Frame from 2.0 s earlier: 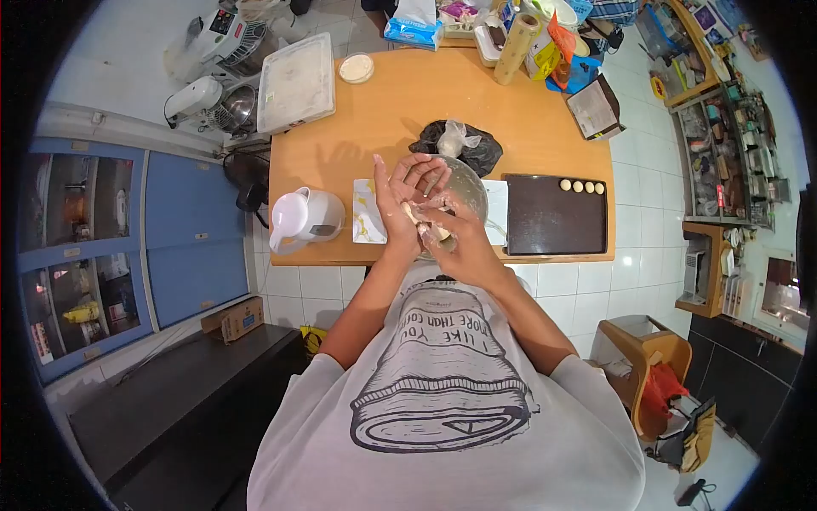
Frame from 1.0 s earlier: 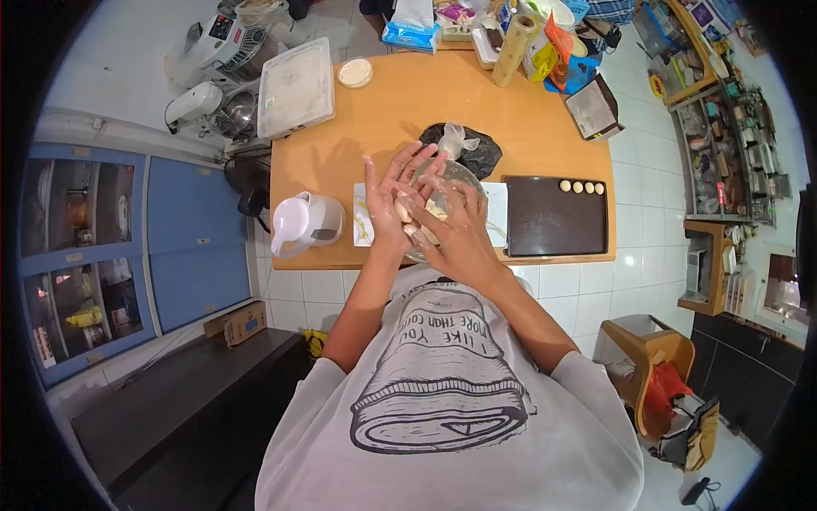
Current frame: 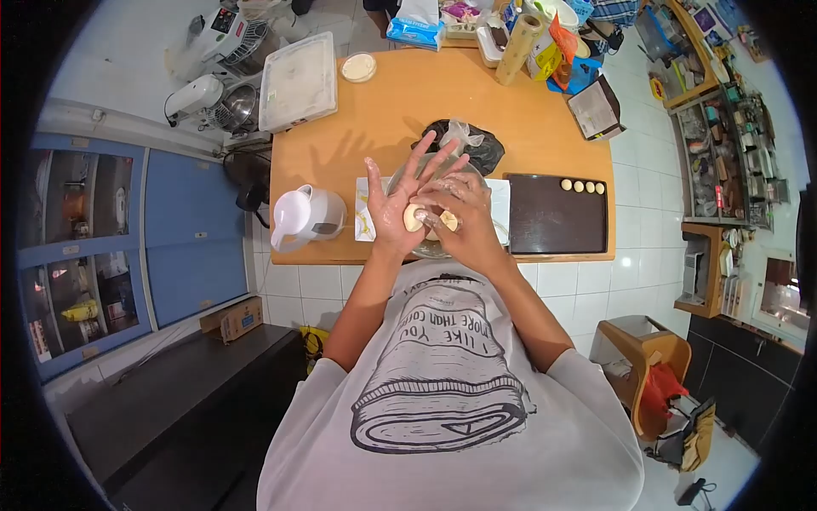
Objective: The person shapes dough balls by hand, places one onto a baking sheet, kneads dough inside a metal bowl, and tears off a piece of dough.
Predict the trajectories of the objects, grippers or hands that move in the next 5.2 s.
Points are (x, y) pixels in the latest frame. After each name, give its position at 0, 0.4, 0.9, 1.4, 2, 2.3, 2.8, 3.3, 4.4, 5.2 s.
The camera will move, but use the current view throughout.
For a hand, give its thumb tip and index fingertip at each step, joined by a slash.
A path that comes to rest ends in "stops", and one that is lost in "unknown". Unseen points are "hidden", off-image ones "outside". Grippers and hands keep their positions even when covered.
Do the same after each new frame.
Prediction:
small pale dough ball: (412, 217) (409, 215) (398, 209) (414, 215) (408, 204) (402, 204) (396, 202) (392, 202) (405, 199) (415, 209)
left hand: (362, 159)/(434, 133) (350, 171)/(410, 138) (333, 170)/(389, 140) (381, 151)/(452, 145) (358, 153)/(432, 124) (353, 156)/(415, 124) (349, 158)/(403, 130) (344, 159)/(398, 124) (348, 154)/(425, 111) (368, 152)/(430, 125)
right hand: (425, 223)/(420, 198) (424, 219)/(417, 203) (420, 233)/(405, 210) (434, 222)/(423, 204) (424, 210)/(422, 185) (417, 230)/(408, 203) (407, 242)/(393, 205) (405, 245)/(397, 198) (419, 218)/(409, 185) (416, 236)/(412, 211)

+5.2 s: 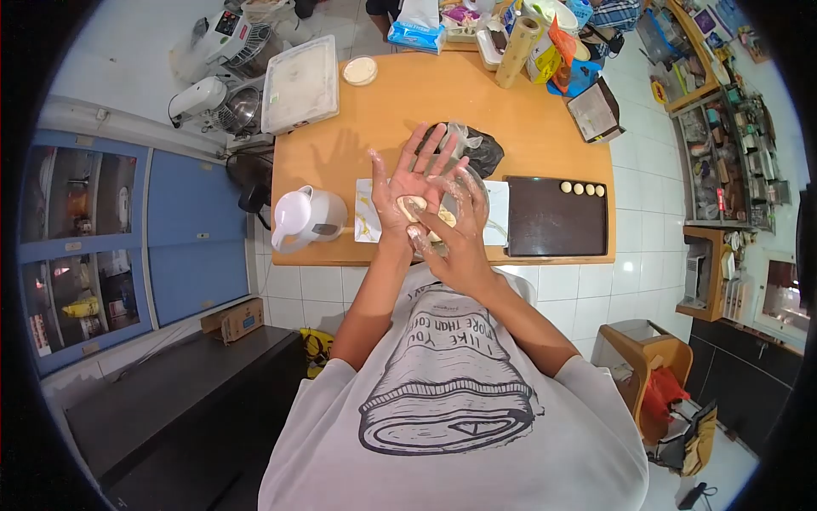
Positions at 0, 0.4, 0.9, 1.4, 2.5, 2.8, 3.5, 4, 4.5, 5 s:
small pale dough ball: (411, 208) (394, 198) (409, 203) (412, 211) (386, 201) (383, 202) (376, 203) (372, 187) (362, 194) (376, 197)
left hand: (365, 152)/(426, 126) (327, 158)/(399, 105) (373, 149)/(420, 130) (365, 164)/(428, 146) (365, 149)/(421, 149) (366, 147)/(421, 149) (362, 143)/(421, 152) (357, 128)/(415, 121) (326, 133)/(409, 116) (337, 139)/(412, 124)
right hand: (413, 234)/(409, 210) (409, 228)/(410, 186) (410, 236)/(407, 207) (429, 223)/(419, 205) (397, 216)/(388, 197) (399, 227)/(391, 204) (387, 234)/(378, 204) (379, 218)/(378, 185) (375, 196)/(412, 125) (386, 202)/(411, 139)

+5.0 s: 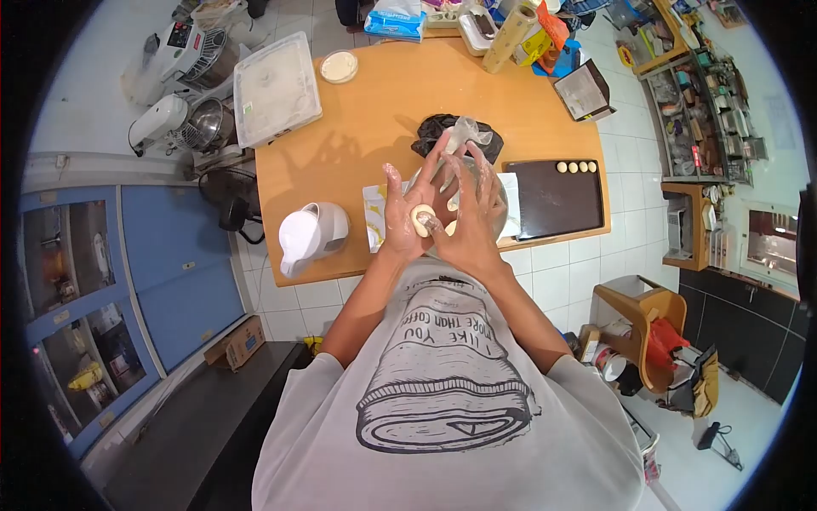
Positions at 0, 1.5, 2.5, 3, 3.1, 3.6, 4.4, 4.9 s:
small pale dough ball: (423, 220) (416, 231) (407, 210) (410, 213) (415, 217) stops
left hand: (379, 163)/(448, 135) (406, 165)/(464, 181) (372, 171)/(427, 156) (395, 160)/(446, 166) (406, 164)/(455, 176) (387, 170)/(448, 162) (415, 158)/(465, 172) (393, 165)/(451, 160)
right hand: (426, 220)/(451, 153) (438, 244)/(428, 225) (420, 225)/(416, 204) (428, 237)/(421, 217) (434, 223)/(429, 204) (427, 222)/(428, 206) (437, 216)/(433, 191) (434, 214)/(432, 203)

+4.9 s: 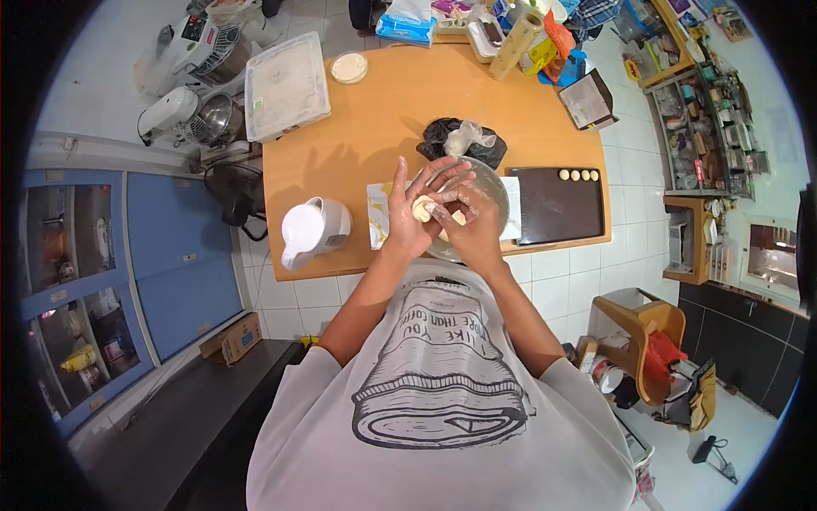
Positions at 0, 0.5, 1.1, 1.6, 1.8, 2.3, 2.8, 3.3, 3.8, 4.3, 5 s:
small pale dough ball: (423, 208) (411, 201) (419, 212) (419, 213) (417, 212) (422, 214) (421, 217) (423, 220) (422, 219) (422, 216) (431, 226)
left hand: (398, 159)/(454, 157) (376, 158)/(428, 154) (392, 157)/(450, 155) (393, 164)/(446, 166) (394, 166)/(438, 170) (419, 161)/(464, 174) (392, 166)/(441, 166) (389, 171)/(438, 169) (396, 171)/(444, 173) (398, 169)/(441, 169) (421, 176)/(461, 185)
right hand: (435, 210)/(434, 199) (420, 227)/(414, 204) (430, 217)/(429, 196) (427, 217)/(426, 203) (431, 219)/(426, 201) (440, 220)/(433, 189) (434, 227)/(429, 203) (435, 228)/(431, 213) (434, 229)/(430, 212) (434, 226)/(430, 206) (444, 236)/(437, 213)

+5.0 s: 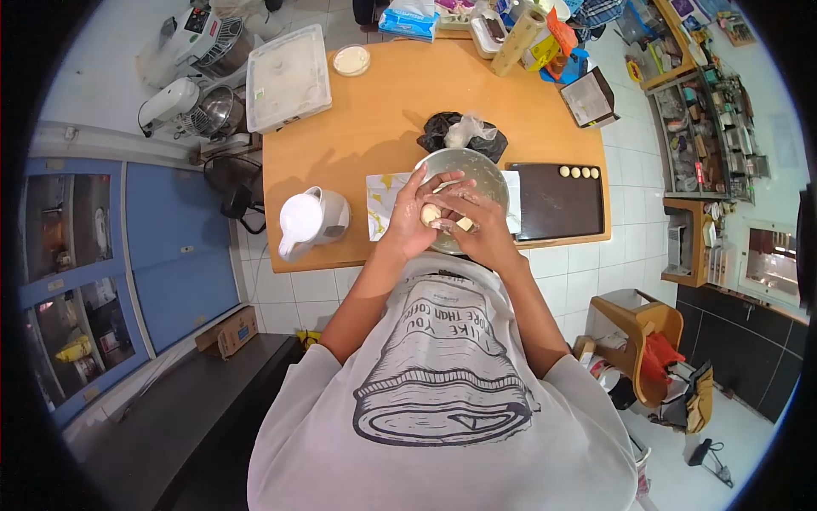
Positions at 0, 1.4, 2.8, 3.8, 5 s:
left hand: (421, 164)/(461, 174) (419, 165)/(454, 176) (407, 157)/(449, 164) (425, 160)/(463, 174) (404, 157)/(464, 148)

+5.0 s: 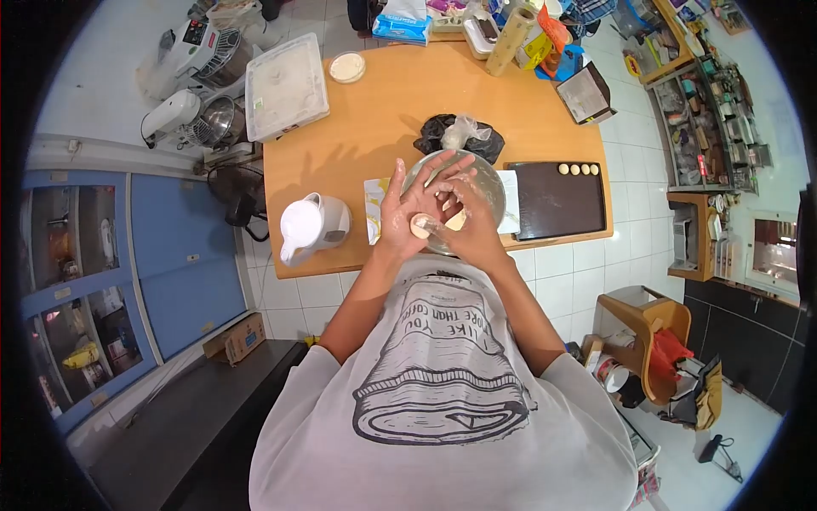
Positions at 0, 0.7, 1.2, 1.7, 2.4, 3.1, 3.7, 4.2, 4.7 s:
small pale dough ball: (420, 225) (421, 223) (423, 212) hidden hidden (416, 206) (414, 207) hidden hidden
left hand: (393, 160)/(454, 148) (376, 152)/(441, 129) (400, 156)/(454, 145) (390, 169)/(432, 139) (366, 167)/(431, 122) (354, 150)/(418, 116) (369, 147)/(440, 121) (380, 188)/(425, 137) (387, 153)/(436, 122)
right hand: (425, 223)/(433, 194) (431, 233)/(428, 209) (440, 209)/(442, 168) (405, 210)/(418, 138) (407, 216)/(424, 128) (423, 222)/(422, 189) (447, 194)/(449, 155) (396, 196)/(395, 136) (404, 196)/(399, 140)

